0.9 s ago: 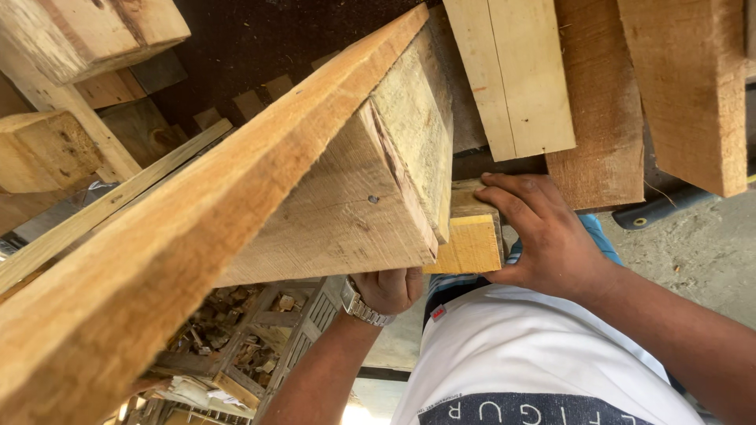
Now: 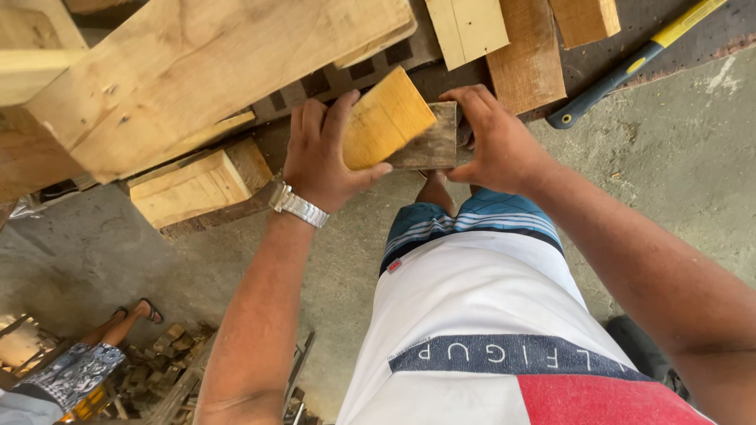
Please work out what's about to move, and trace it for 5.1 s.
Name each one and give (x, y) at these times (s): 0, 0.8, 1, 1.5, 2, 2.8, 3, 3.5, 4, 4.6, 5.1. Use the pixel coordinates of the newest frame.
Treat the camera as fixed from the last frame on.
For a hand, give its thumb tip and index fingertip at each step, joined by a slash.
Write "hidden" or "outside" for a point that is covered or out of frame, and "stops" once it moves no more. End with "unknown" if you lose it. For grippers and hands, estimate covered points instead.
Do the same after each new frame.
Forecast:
short yellow wooden board: (378, 120) (374, 138) (367, 138) (384, 133) (380, 146) (357, 177) (362, 187) (360, 209) (371, 217) (370, 217) (364, 209)
dark weathered wooden block: (416, 144) (425, 144) (414, 150) (400, 163) (398, 174) (361, 141) (362, 149) (379, 172) (399, 170) (399, 170) (384, 171)
left hand: (386, 174)/(357, 97) (378, 180)/(345, 99) (349, 196)/(322, 119) (359, 183)/(344, 117) (355, 195)/(343, 129) (342, 220)/(322, 159) (338, 229)/(327, 167) (347, 240)/(322, 186) (349, 239)/(327, 206) (349, 238)/(330, 209) (348, 237)/(332, 191)
right hand: (445, 174)/(445, 95) (442, 159)/(431, 84) (442, 159)/(431, 80) (436, 160)/(431, 77) (435, 167)/(419, 89) (406, 198)/(385, 117) (413, 208)/(399, 134) (408, 220)/(404, 162) stops

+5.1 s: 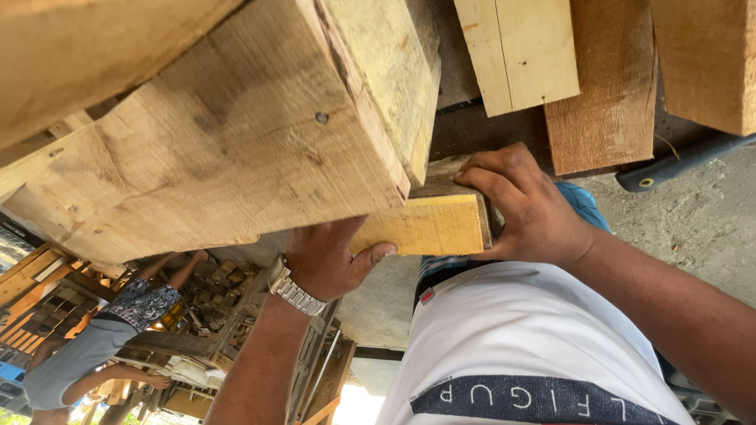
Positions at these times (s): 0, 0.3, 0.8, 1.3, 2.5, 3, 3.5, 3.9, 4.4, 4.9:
short yellow wooden board: (413, 227) (409, 216) (403, 201) (403, 201) (403, 201) (403, 198) (410, 175) (411, 173) (408, 176) (399, 166)
dark weathered wooden block: (439, 179) (413, 174) hidden hidden hidden hidden hidden hidden hidden hidden
claw hammer with yellow and black handle: (697, 156) (697, 156) (697, 156) outside (567, 337) (611, 317) (578, 352) (610, 277) (561, 265) (524, 248)
small metal nail: hidden hidden (329, 233) (414, 275) (445, 246) (449, 251) stops
left hand: (394, 252)/(377, 198) (396, 245)/(376, 188) (366, 223)/(343, 177) (430, 229)/(430, 221) (462, 204)/(456, 203) (454, 232)/(417, 168) (449, 218)/(418, 149) (448, 216)/(417, 151) (437, 216)/(410, 161) (426, 204)/(400, 156)
right hand: (460, 244)/(462, 175) (475, 249)/(473, 153) (739, 144)/outside outside (554, 331)/(566, 319) (596, 314)/(602, 305) (566, 350)/(577, 331) (604, 271)/(586, 271) (549, 262)/(539, 270) (516, 253)/(517, 259)

